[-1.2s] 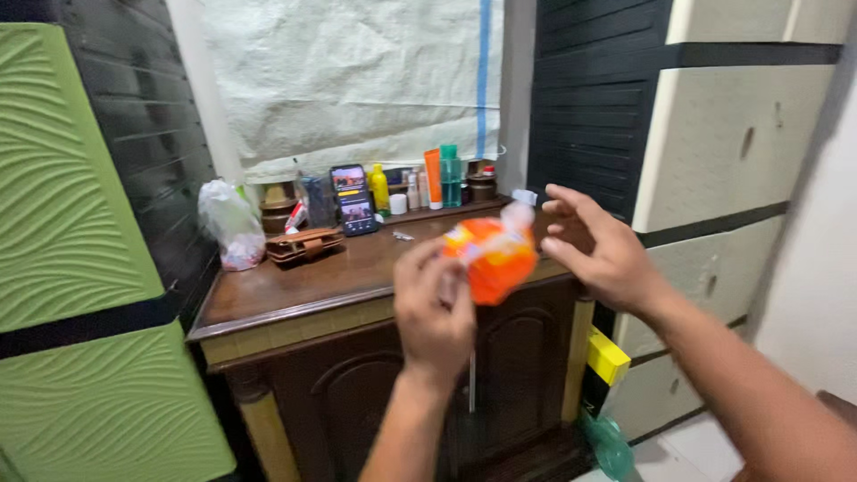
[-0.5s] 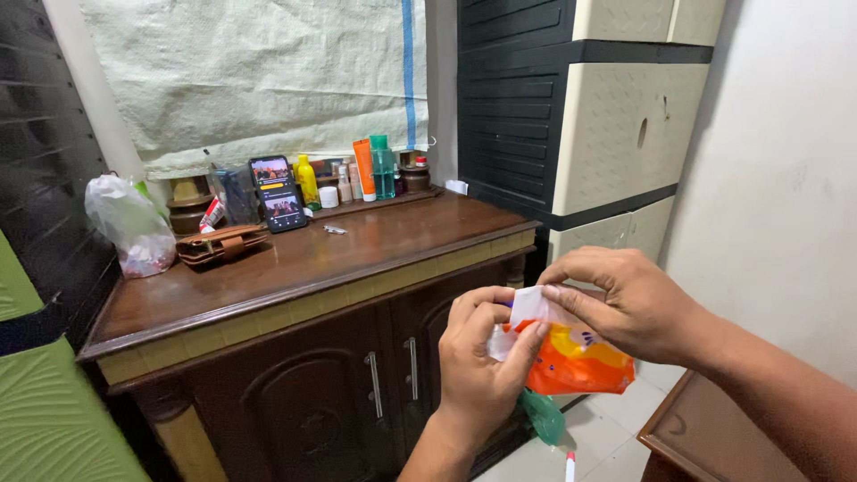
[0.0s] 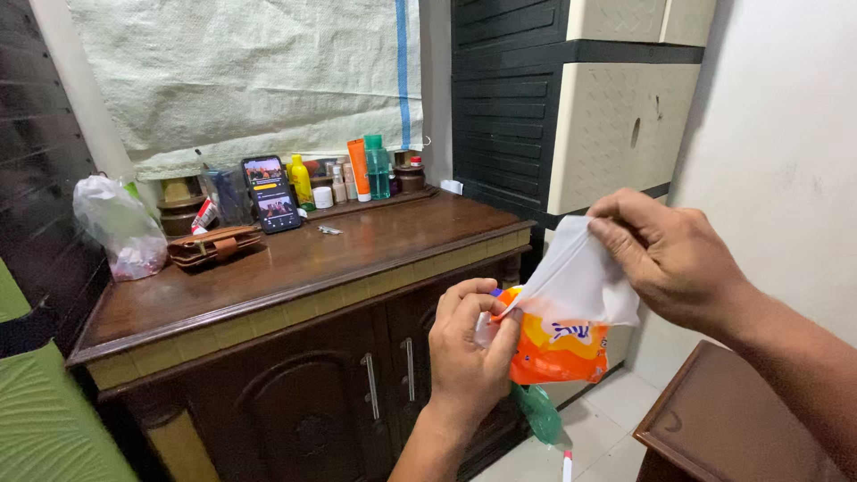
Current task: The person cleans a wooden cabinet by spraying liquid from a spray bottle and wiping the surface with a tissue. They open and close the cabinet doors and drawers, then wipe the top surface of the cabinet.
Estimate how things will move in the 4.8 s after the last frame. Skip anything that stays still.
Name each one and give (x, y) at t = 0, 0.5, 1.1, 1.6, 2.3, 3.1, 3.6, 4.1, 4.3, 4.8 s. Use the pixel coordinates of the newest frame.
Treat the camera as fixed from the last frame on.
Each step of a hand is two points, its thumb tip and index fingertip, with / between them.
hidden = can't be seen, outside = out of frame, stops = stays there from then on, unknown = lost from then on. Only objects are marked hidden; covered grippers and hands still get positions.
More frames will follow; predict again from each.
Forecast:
orange tissue pack: (554, 343) (548, 341) (420, 278) (238, 253) (222, 258) stops
white tissue: (578, 274) (591, 263) (667, 305) (629, 317) (518, 341) (468, 322) (558, 241) (518, 288) (500, 286) (470, 279)
left hand: (512, 314)/(500, 310) (502, 305)/(489, 300) (360, 267)/(355, 261) (186, 254)/(175, 255) (523, 322)/(495, 281) (463, 314)/(463, 295) (385, 276)/(365, 257) (383, 307)/(393, 245) (384, 302)/(390, 242) (380, 301)/(384, 244)
right hand: (598, 226)/(594, 229) (620, 202)/(617, 201) (682, 201)/(676, 208) (663, 244)/(643, 249) (529, 309)/(513, 293) (489, 333)/(489, 281) (582, 237)/(589, 215) (530, 283)/(536, 277) (511, 286)/(518, 277) (472, 274)/(480, 272)

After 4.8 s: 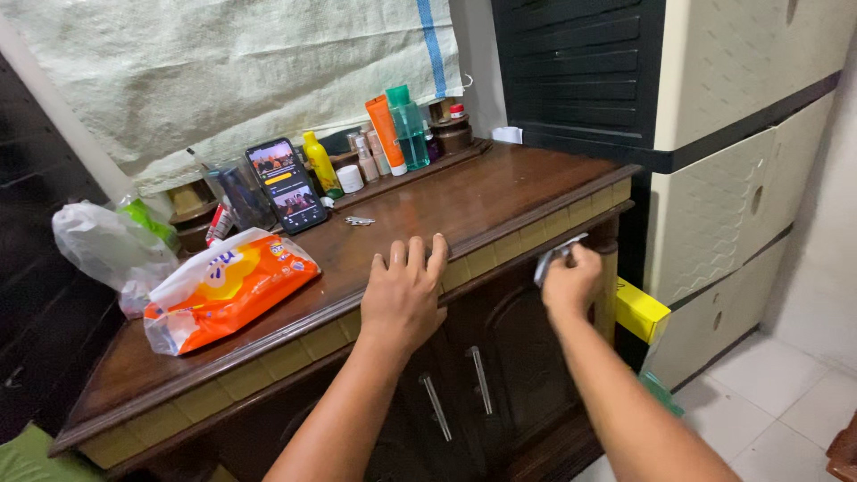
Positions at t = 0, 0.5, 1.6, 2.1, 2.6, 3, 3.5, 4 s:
white tissue: (556, 257) (462, 303) (579, 285) (586, 255) (587, 298) (494, 294) (583, 263) (492, 297)
right hand: (559, 251)/(569, 247) (457, 317)/(462, 306) (580, 281)/(588, 278) (593, 269)/(596, 265) (584, 301)/(592, 291) (497, 304)/(492, 299) (588, 270)/(588, 263) (486, 304)/(491, 307)

